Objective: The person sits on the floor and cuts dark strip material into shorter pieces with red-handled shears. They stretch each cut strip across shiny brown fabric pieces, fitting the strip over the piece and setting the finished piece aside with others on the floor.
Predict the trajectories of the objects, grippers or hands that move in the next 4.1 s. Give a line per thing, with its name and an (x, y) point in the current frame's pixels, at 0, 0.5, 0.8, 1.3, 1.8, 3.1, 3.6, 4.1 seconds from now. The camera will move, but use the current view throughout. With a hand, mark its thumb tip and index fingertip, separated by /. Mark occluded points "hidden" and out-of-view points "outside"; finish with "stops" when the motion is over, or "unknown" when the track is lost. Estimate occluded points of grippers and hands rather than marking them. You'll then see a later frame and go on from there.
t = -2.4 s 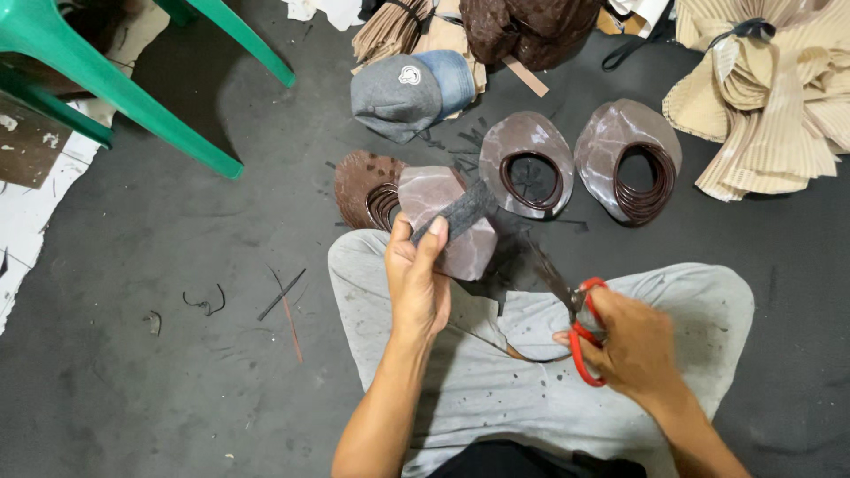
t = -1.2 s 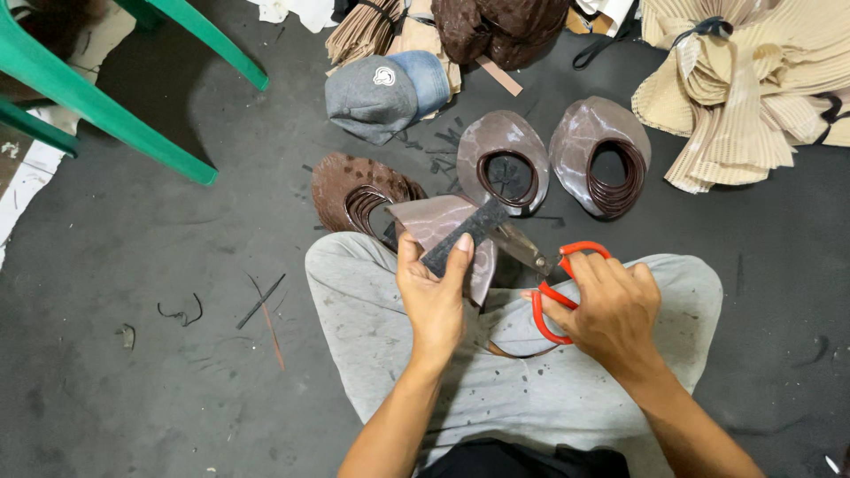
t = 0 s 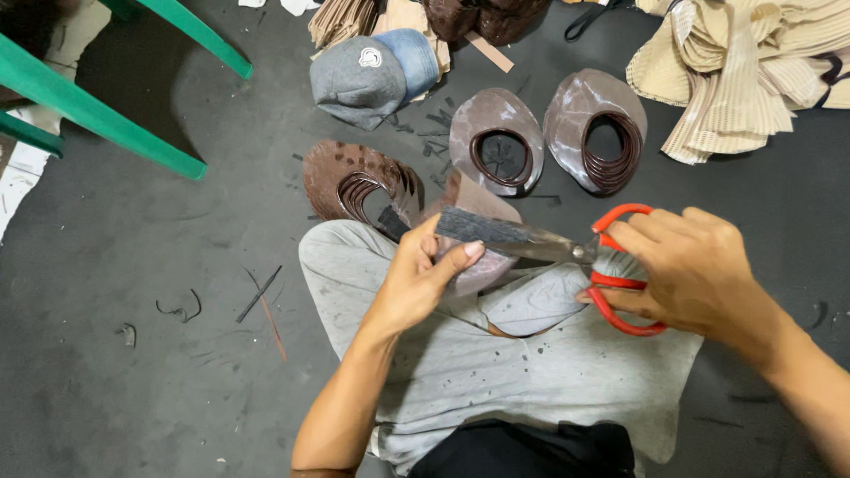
red-handled shears: (582, 252) (577, 252) (572, 254) (610, 207) (570, 229) (600, 252) (593, 257) (583, 256)
shiny brown fabric piece with dark strip: (473, 234) (477, 241) (503, 250) (515, 225) (537, 293) (476, 292) (470, 294) (478, 293)
left hand: (478, 248)/(486, 224) (481, 245)/(491, 231) (506, 260)/(517, 240) (524, 257)/(524, 231) (534, 294)/(524, 256) (477, 255)/(475, 240) (476, 254)/(477, 237) (486, 257)/(484, 241)
right hand: (586, 297)/(616, 236) (586, 295)/(621, 248) (578, 297)/(606, 241) (558, 253)/(562, 233) (557, 266)/(546, 252) (613, 293)/(644, 233) (613, 300)/(641, 245) (604, 297)/(634, 248)

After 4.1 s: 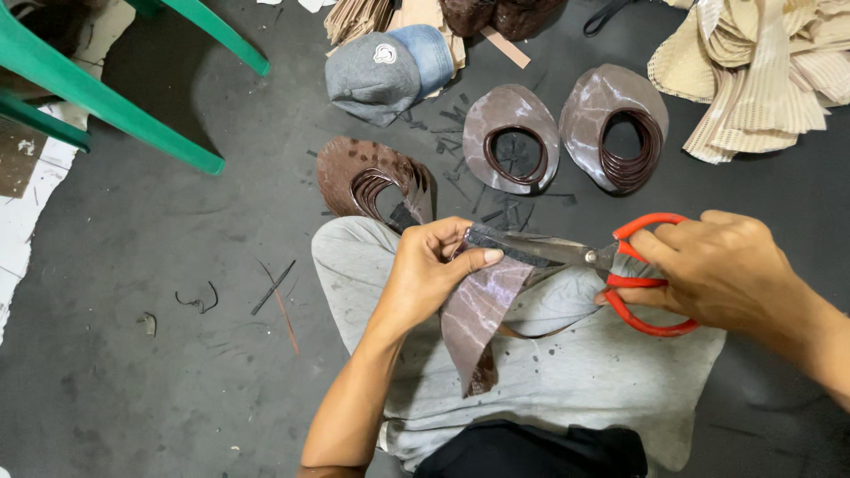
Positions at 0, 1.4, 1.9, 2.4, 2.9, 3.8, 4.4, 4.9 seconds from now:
red-handled shears: (595, 256) (624, 225) (623, 238) (611, 236) (609, 234) (611, 230) (607, 225) (511, 209)
shiny brown fabric piece with dark strip: (486, 292) (530, 191) (520, 136) (513, 133) stops
stack of spotted brown fabric pieces: (375, 182) (375, 182) (375, 182) (375, 182) (405, 193) (414, 183) stops
left hand: (495, 256)/(494, 239) (503, 214)/(475, 157) (527, 196)/(525, 163) (421, 187)/(392, 175) (436, 183)/(431, 192) (461, 183)/(442, 197) (433, 163)/(422, 161) (470, 185)/(436, 185)
right hand: (616, 299)/(648, 249) (581, 248)/(582, 237) (598, 245)/(601, 241) (589, 250)/(593, 243) (588, 249)/(593, 242) (586, 243)/(591, 236) (586, 244)/(591, 236) (494, 229)/(500, 230)

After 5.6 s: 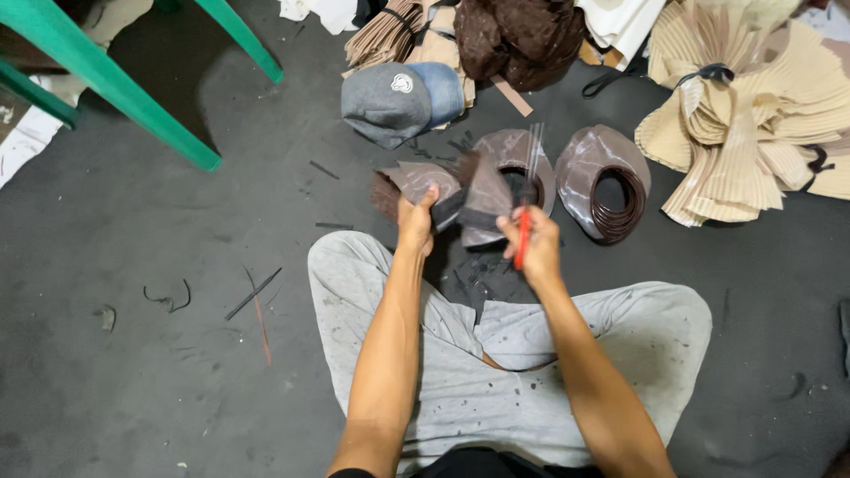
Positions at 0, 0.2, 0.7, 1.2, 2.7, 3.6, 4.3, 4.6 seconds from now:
red-handled shears: (527, 203) (617, 185) (590, 224) (578, 284) (549, 294) (599, 300) (579, 298) (574, 293)
shiny brown fabric piece with dark strip: (486, 199) (534, 186) (516, 230) (440, 230) (458, 240) (495, 254) (512, 279) (514, 282)
stack of spotted brown fabric pieces: (417, 193) (420, 191) (468, 216) stops
left hand: (439, 182)/(433, 169) (449, 195)/(429, 179) (512, 253)/(517, 235) (450, 248)/(437, 214) (476, 256)/(459, 225) (490, 280)/(497, 258) (510, 290)/(519, 275) (509, 294)/(519, 278)
right hand: (499, 219)/(510, 217) (567, 207)/(579, 198) (551, 249)/(561, 229) (549, 313)/(561, 308) (524, 327)/(575, 320) (585, 337)/(628, 275) (576, 338)/(621, 290) (576, 341)/(611, 291)

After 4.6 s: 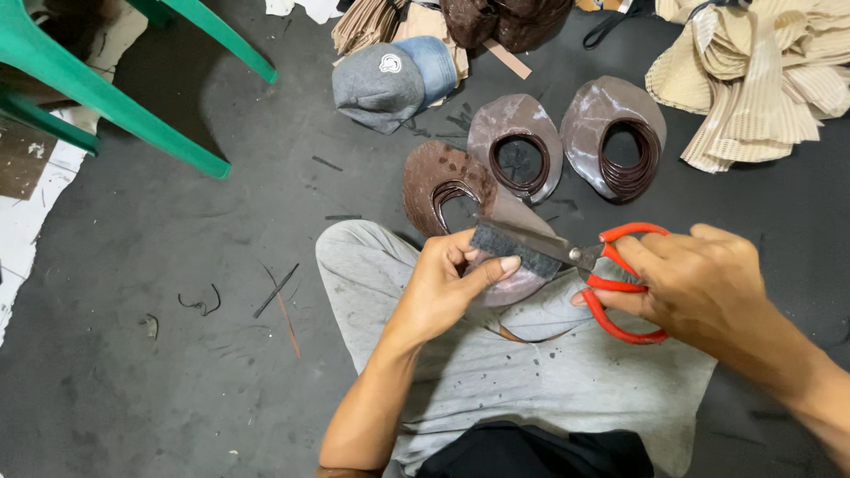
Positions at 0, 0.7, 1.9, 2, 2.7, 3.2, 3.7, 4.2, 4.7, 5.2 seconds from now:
red-handled shears: (579, 255) (593, 245) (630, 247) (627, 248) (616, 248) (619, 249) (619, 248) (616, 252) (614, 254) (603, 255)
shiny brown fabric piece with dark strip: (513, 250) (545, 308) (482, 285) (482, 281) (481, 295) (483, 295) (485, 288) (493, 266) (503, 262) (519, 264)
left hand: (509, 263)/(518, 245) (545, 313)/(531, 282) (479, 247)/(473, 214) (479, 248)/(475, 223) (479, 248)/(478, 235) (483, 245)/(482, 235) (483, 241)/(478, 225) (491, 249)/(496, 229) (503, 250)/(506, 232) (506, 253)/(509, 254)
right hand: (586, 304)/(617, 248) (575, 287)/(565, 264) (624, 289)/(663, 216) (625, 290)/(661, 222) (616, 286)/(658, 218) (622, 291)/(666, 222) (624, 285)/(677, 231) (614, 296)/(655, 226) (617, 299)/(675, 250) (603, 304)/(647, 236)

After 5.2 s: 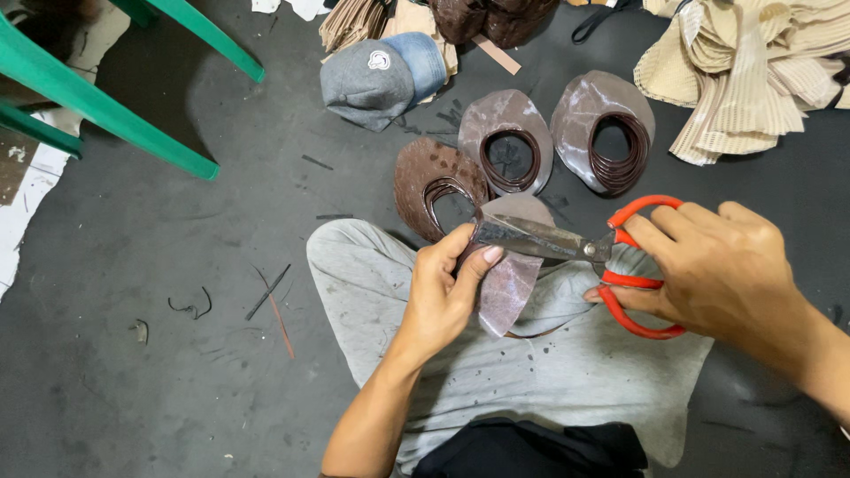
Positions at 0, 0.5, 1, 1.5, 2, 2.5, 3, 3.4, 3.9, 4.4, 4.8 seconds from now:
red-handled shears: (594, 250) (595, 251) (619, 225) (575, 239) (667, 224) (694, 234) (686, 229) (677, 228) stops
shiny brown fabric piece with dark strip: (506, 143) (506, 143) (506, 143) (506, 143) (506, 143) (506, 143) (506, 143) (489, 120) (489, 113) (490, 91) (495, 124)
shiny brown fabric piece with dark strip: (510, 260) (512, 267) (507, 253) (478, 216) (490, 137) (604, 141) stops
left hand: (497, 250)/(500, 251) (502, 250)/(513, 245) (493, 241)/(499, 224) (447, 217)/(452, 191) (489, 176)/(487, 168) (614, 213)/(624, 200) (552, 206)/(545, 165) (484, 170)/(478, 157) (471, 136)/(471, 151) (508, 160)/(498, 161) (487, 175)/(464, 145)
right hand: (594, 299)/(637, 230) (610, 297)/(657, 247) (595, 274)/(669, 263) (553, 282)/(594, 249) (653, 231)/(633, 228) (694, 240)/(648, 234) (679, 238)/(639, 234) (668, 234)/(635, 234) (666, 228)/(638, 230) stops

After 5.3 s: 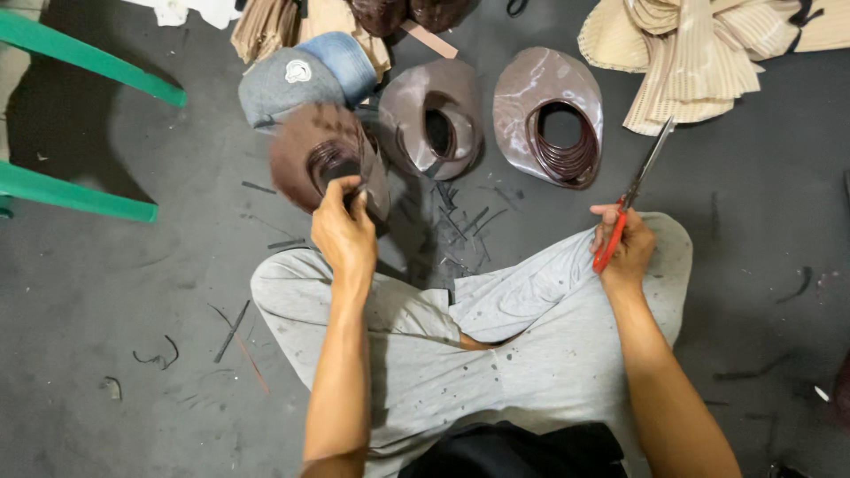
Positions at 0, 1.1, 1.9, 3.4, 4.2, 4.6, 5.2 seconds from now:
red-handled shears: (626, 204) (496, 207) (560, 216) (501, 262) (518, 272) (521, 273) (514, 263)
stack of spotted brown fabric pieces: (327, 162) (277, 232) (241, 360) (217, 389) stops
shiny brown fabric piece with dark strip: hidden hidden (443, 243) (381, 248) (423, 261) (421, 261) (441, 271)
left hand: (360, 198)/(354, 186) (337, 243)/(352, 197) (274, 344)/(234, 340) (402, 254)/(375, 226) (420, 271)/(430, 246) (421, 272)/(432, 253) (436, 283)/(448, 260)
right hand: (607, 211)/(594, 214) (446, 242)/(465, 230) (483, 262)/(510, 242) (487, 290)/(518, 286) (522, 316)/(545, 255) (526, 318)/(557, 272) (524, 303)/(550, 271)

